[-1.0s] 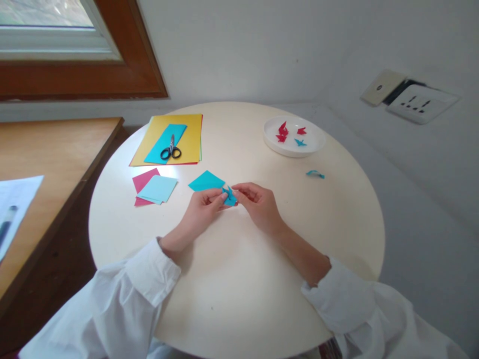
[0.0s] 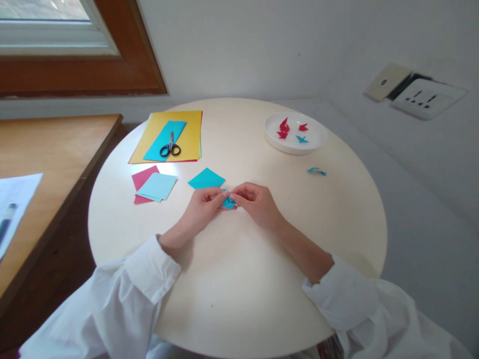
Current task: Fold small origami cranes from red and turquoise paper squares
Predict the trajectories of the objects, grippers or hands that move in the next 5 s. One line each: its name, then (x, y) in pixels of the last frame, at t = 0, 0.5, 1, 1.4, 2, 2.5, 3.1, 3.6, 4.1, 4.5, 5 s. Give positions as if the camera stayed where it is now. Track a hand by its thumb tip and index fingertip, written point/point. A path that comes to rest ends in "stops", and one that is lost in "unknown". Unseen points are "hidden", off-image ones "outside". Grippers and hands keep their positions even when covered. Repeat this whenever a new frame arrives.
partly folded turquoise origami crane: (229, 201) (223, 197) (225, 198) (226, 196) (225, 193) (228, 188) (228, 189) (229, 191) stops
left hand: (233, 192)/(231, 204) (229, 187)/(225, 200) (230, 187)/(230, 202) (227, 184)/(230, 199) (230, 190)/(229, 195) (229, 190)/(234, 185) (229, 191)/(227, 191) (228, 192)/(225, 191) (233, 194)/(229, 197) (234, 194)/(229, 198) (237, 199)/(230, 197)

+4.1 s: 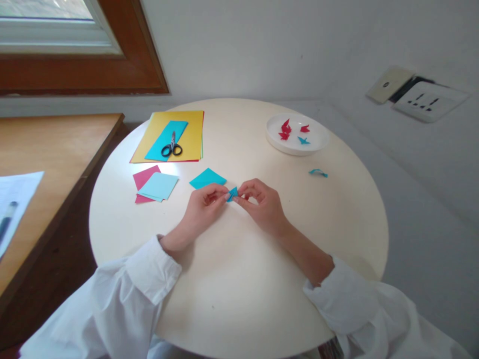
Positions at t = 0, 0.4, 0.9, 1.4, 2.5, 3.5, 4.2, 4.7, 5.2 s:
right hand: (232, 198)/(240, 195) (234, 195)/(236, 196) (236, 194)/(236, 198) (234, 194)/(236, 195) (233, 195)/(237, 196) (236, 197)/(234, 199) (237, 200)/(237, 207) stops

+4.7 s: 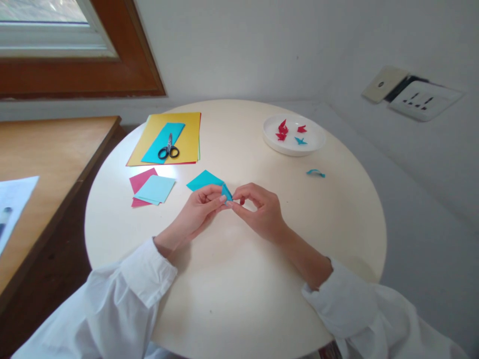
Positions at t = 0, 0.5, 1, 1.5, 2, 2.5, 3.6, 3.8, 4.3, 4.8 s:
right hand: (230, 202)/(236, 204) (233, 204)/(235, 208) (230, 203)/(233, 201) (229, 202)/(234, 205) (226, 203)/(229, 205) (232, 193)/(234, 197) (235, 193)/(239, 203) (234, 194)/(235, 200) (232, 196)/(235, 204) (229, 201)/(227, 191)

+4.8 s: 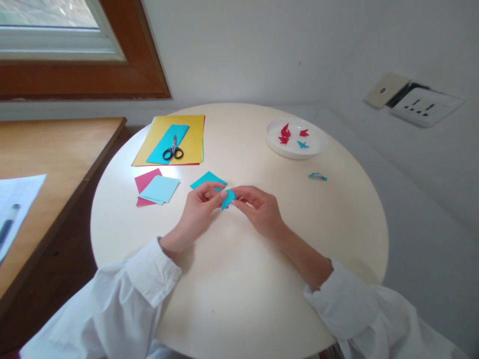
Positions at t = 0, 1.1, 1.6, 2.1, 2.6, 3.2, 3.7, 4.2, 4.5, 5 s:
left hand: (231, 192)/(226, 191) (226, 196)/(232, 193) (233, 199)/(233, 198) (233, 194)/(225, 193) (233, 195)/(220, 195) (230, 191)/(223, 190) (229, 190)/(229, 201) (229, 199)/(235, 190) (233, 200)/(236, 189) (230, 197)/(229, 207)

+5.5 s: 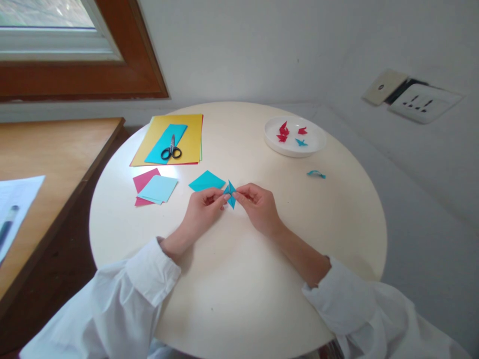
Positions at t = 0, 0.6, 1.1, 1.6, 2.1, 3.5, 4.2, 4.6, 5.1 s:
partly folded turquoise origami crane: (231, 194) (229, 193) (228, 201) (226, 203) (227, 202) (229, 197) (231, 189) stops
left hand: (230, 196)/(225, 208) (231, 192)/(227, 209) (234, 195)/(220, 211) (230, 192)/(217, 210) (232, 192)/(217, 207) (226, 191)/(227, 191) stops
right hand: (232, 194)/(234, 197) (231, 194)/(234, 200) (227, 200)/(230, 205) (225, 202)/(236, 214) (223, 208)/(235, 218) (233, 195)/(238, 206) (235, 193)/(240, 181) (235, 191)/(238, 182) (232, 196)/(232, 189)

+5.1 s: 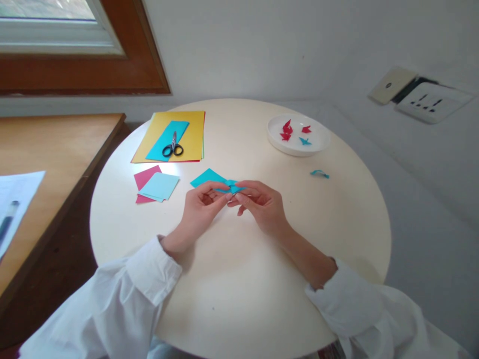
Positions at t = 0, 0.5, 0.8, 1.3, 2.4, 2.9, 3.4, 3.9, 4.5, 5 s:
left hand: (236, 195)/(229, 193) (231, 193)/(230, 192) (229, 194)/(233, 187) (232, 196)/(234, 193) (229, 194)/(229, 196) (231, 195)/(229, 197) (232, 194)/(228, 199) (232, 194)/(224, 197) (234, 192)/(216, 192) (239, 194)/(221, 187)
right hand: (234, 194)/(235, 188) (233, 195)/(233, 194) (233, 195)/(233, 194) (233, 194)/(235, 194) (233, 189)/(236, 194) (232, 191)/(236, 195) (232, 193)/(235, 198) (233, 193)/(245, 194) (234, 195)/(246, 188) (235, 194)/(250, 183)

